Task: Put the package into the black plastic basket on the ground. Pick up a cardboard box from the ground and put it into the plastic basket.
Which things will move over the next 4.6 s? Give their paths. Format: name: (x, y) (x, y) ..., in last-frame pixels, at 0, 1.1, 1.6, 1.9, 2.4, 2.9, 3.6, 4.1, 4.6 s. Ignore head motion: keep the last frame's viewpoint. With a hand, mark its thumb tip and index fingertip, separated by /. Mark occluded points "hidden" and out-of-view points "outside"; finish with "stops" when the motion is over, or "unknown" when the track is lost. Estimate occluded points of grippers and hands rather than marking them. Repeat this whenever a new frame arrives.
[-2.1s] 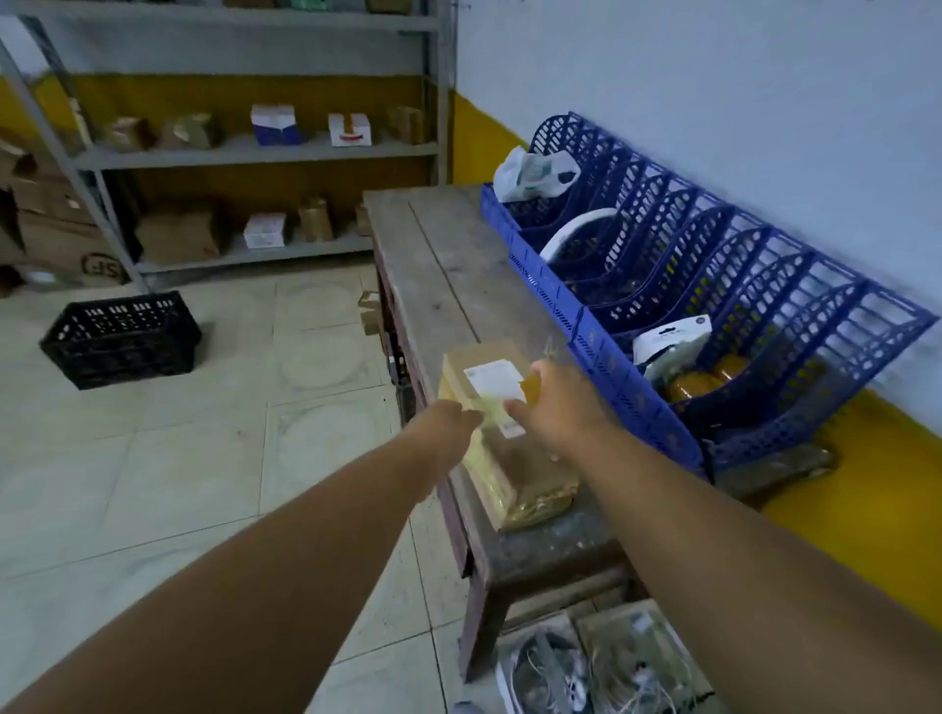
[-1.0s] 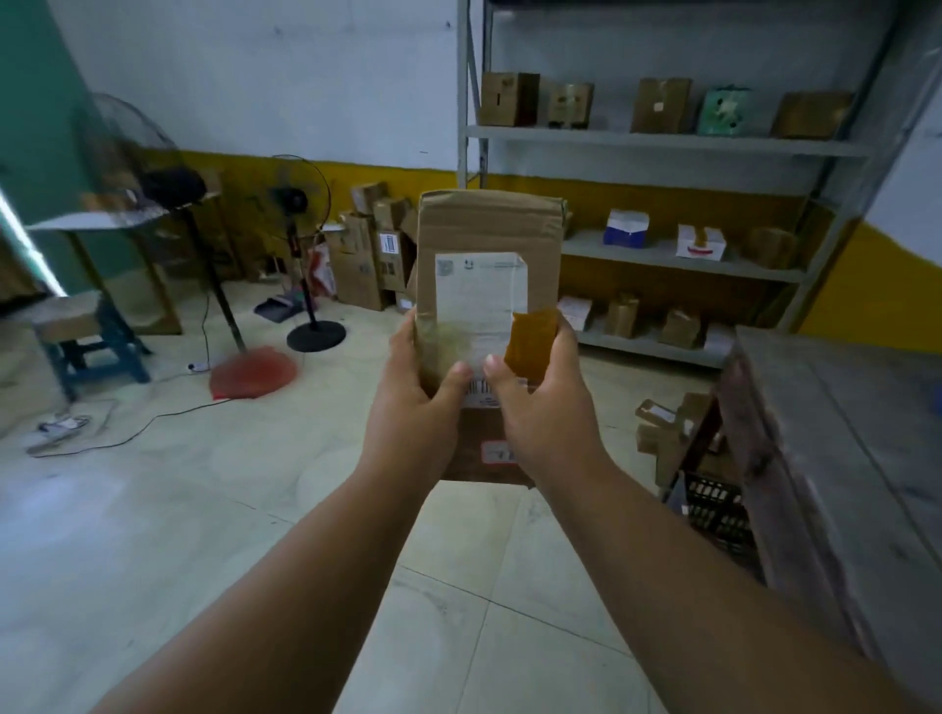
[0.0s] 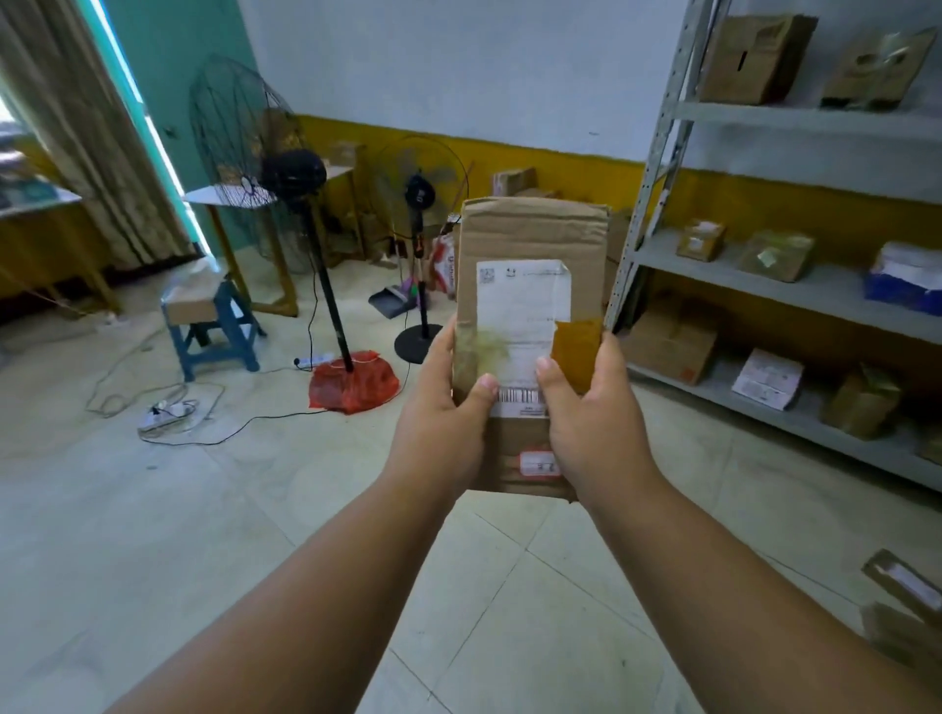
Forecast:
long cardboard package with yellow tape: (528, 347) (622, 216) (604, 221) (584, 255) (567, 360) (553, 407) (547, 415) (557, 355) (572, 261)
left hand: (488, 368)/(464, 307) (609, 241)/(610, 229) (591, 238)/(595, 236) (573, 268)/(574, 269) (561, 366)/(556, 360) (549, 412)/(546, 402) (542, 428)/(545, 421) (577, 316)/(579, 320) (648, 233)/(655, 236)
right hand: (546, 351)/(577, 320) (628, 242)/(644, 241) (614, 241)/(621, 246) (592, 271)/(598, 278) (569, 364)/(580, 367) (556, 413)/(565, 416) (548, 420)/(558, 424) (582, 325)/(588, 324) (655, 244)/(667, 240)

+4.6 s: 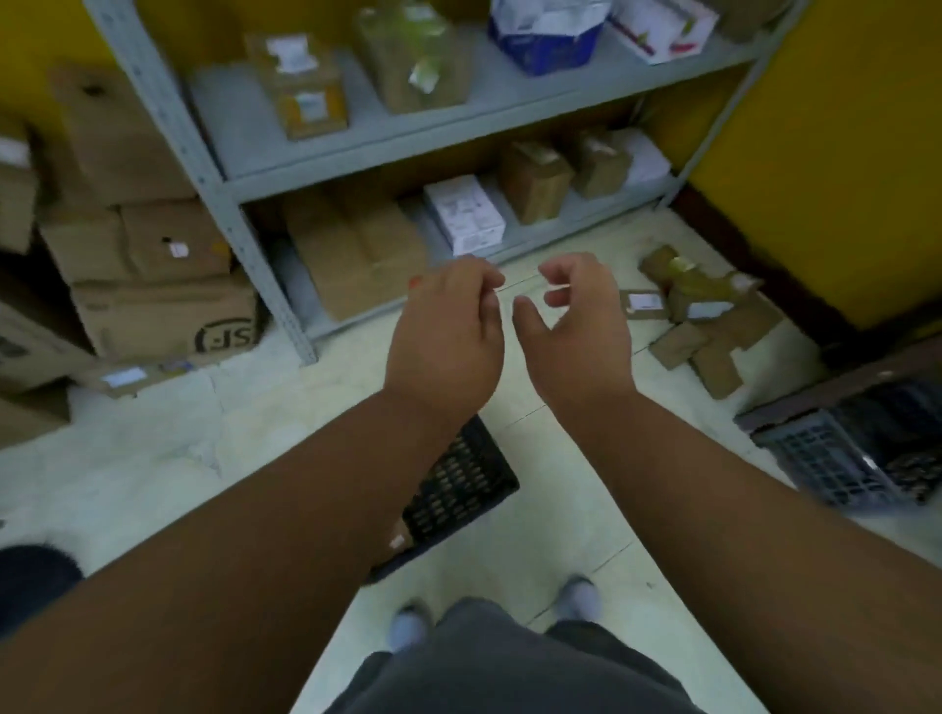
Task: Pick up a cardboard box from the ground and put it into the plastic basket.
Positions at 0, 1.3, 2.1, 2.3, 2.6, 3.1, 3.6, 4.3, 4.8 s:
flat cardboard box with two red-edged stickers: (715, 368) (715, 368) (715, 368) (715, 368) (715, 368) (718, 371) (722, 372) (727, 364) (753, 242)
left hand: (488, 286)/(500, 276) (933, 151)/(932, 147) (830, 196)/(822, 204) (762, 258)/(754, 267) (701, 310)/(692, 318) (702, 334)/(705, 340) (711, 334)/(713, 344) (728, 336)/(726, 336) (782, 195)/(771, 211)
right hand: (517, 297)/(535, 268) outside (814, 206)/(809, 225) (755, 273)/(759, 283) (708, 327)/(715, 334) (701, 336)/(707, 341) (707, 341)/(714, 347) (719, 341)/(725, 345) (779, 231)/(789, 225)

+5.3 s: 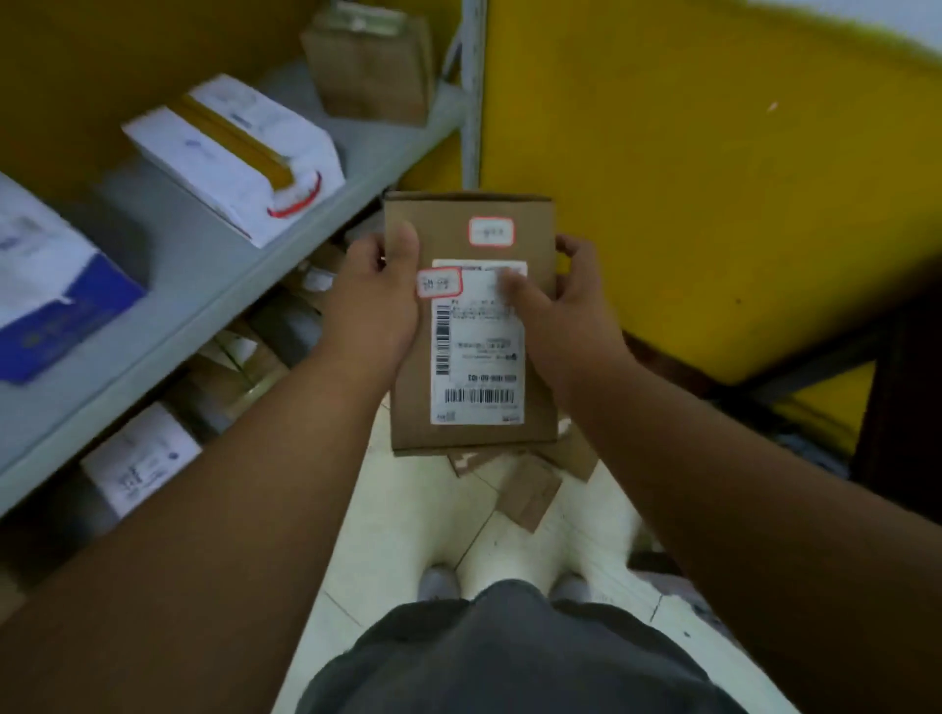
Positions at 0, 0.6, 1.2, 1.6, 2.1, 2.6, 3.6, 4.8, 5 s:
flat cardboard box with two red-edged stickers: (471, 324) (410, 356) outside hidden hidden hidden outside outside outside
left hand: (406, 215)/(418, 242) (332, 385)/(328, 376) unknown
right hand: (507, 269)/(550, 234) (433, 288)/(465, 201) unknown

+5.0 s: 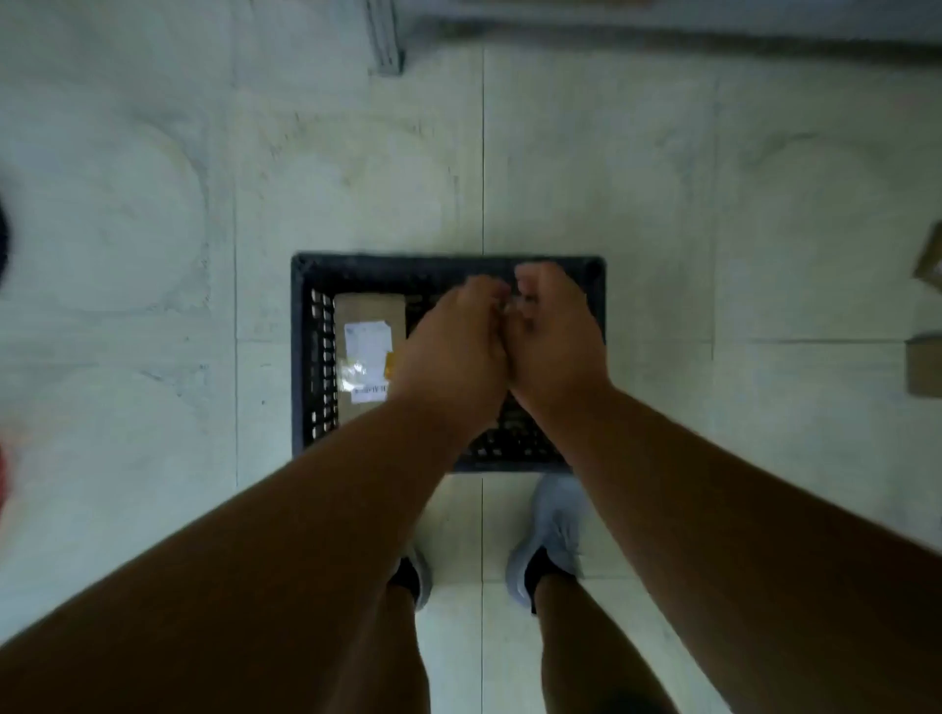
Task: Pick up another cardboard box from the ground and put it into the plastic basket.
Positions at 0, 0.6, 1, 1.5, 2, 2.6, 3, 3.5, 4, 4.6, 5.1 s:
flat cardboard box with one red-edged sticker: (930, 258) (930, 258) (930, 258) (930, 258) (930, 258) (930, 258) (930, 258) (930, 258) (930, 258) outside outside

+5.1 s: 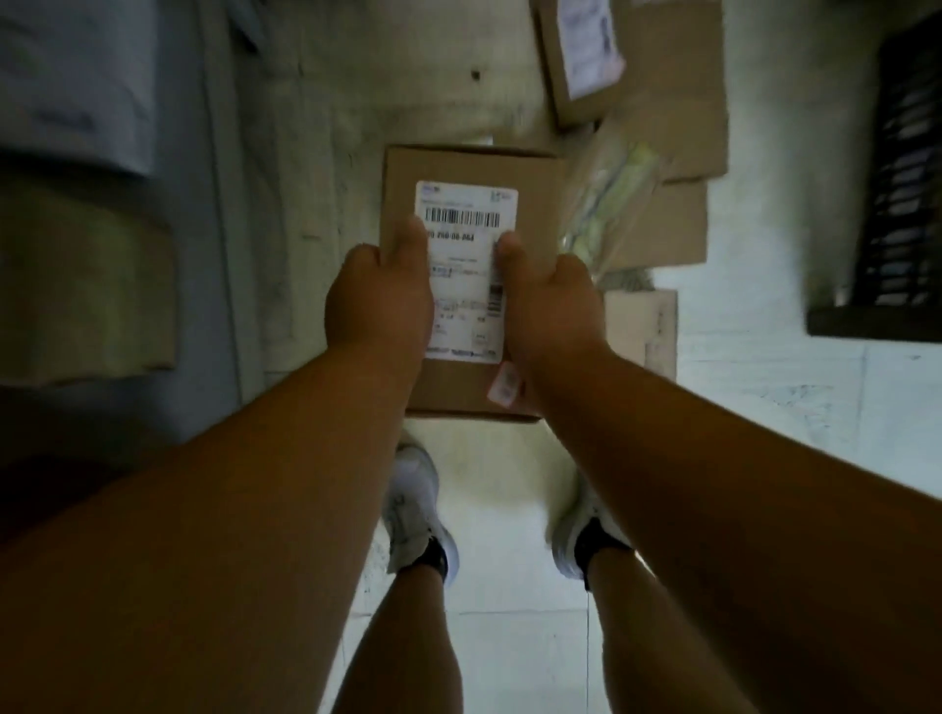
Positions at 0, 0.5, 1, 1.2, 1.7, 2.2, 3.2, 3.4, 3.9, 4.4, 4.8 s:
flat cardboard box with one red-edged sticker: (468, 280) hidden hidden hidden hidden hidden hidden hidden outside outside outside

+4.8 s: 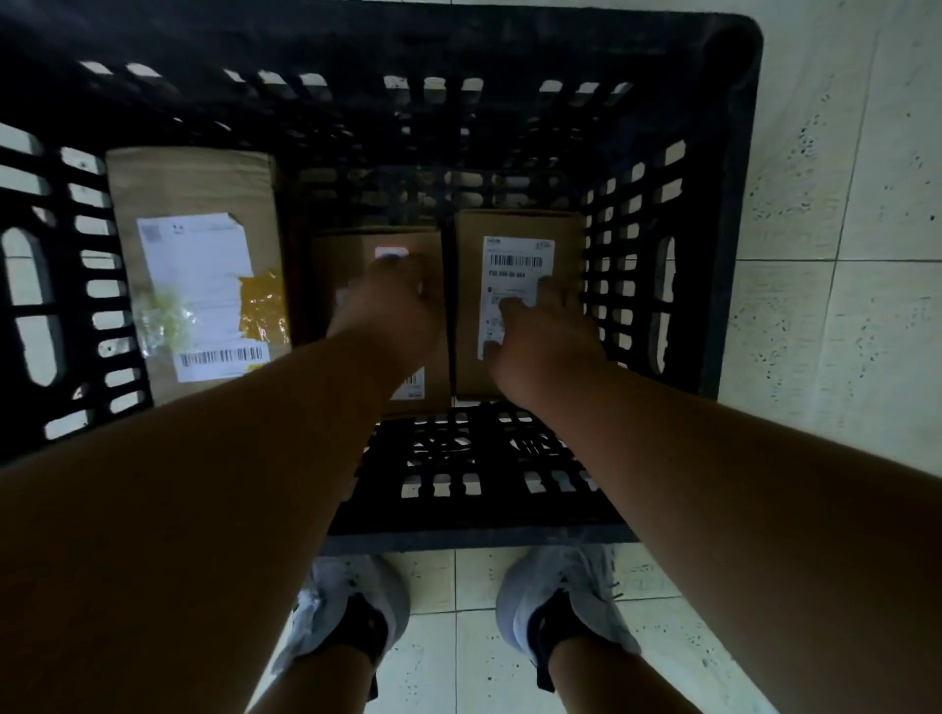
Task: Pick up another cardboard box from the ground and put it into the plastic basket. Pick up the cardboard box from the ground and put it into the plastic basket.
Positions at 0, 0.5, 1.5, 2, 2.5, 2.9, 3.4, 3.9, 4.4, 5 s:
left hand: (432, 289)/(437, 267) (404, 307)/(427, 241) (295, 297)/(206, 208) (303, 321)/(235, 213) unknown
right hand: (490, 339)/(503, 298) (477, 287)/(481, 240) (349, 353)/(348, 286) (352, 352)/(352, 264) unknown

